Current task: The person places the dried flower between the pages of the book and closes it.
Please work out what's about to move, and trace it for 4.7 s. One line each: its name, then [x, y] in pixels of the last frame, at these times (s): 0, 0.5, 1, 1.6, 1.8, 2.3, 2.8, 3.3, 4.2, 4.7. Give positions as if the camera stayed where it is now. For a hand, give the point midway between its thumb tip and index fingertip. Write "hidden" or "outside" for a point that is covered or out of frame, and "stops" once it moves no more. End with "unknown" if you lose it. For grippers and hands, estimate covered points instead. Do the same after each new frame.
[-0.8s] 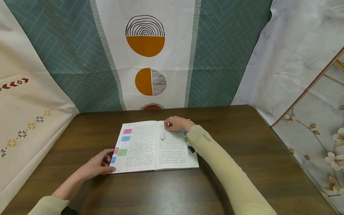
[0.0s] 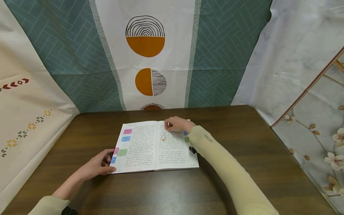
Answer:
illustrated paperback book: [156, 146] [156, 146] [156, 146] [156, 146] [156, 146] [155, 145] [155, 145] [155, 145] [158, 142] [164, 141]
left hand: [114, 161] [114, 161] [113, 161] [114, 162] [113, 161] [114, 161] [114, 157] [112, 152] [127, 131] [141, 130]
right hand: [166, 130] [169, 128] [187, 138] [194, 156] stops

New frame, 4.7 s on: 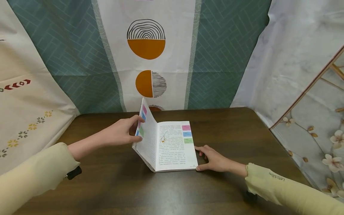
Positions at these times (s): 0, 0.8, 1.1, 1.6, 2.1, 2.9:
illustrated paperback book: [164, 142] [174, 145] [174, 143] [175, 144] stops
left hand: [141, 131] [165, 122] [178, 125] [187, 133] [190, 139] [191, 141]

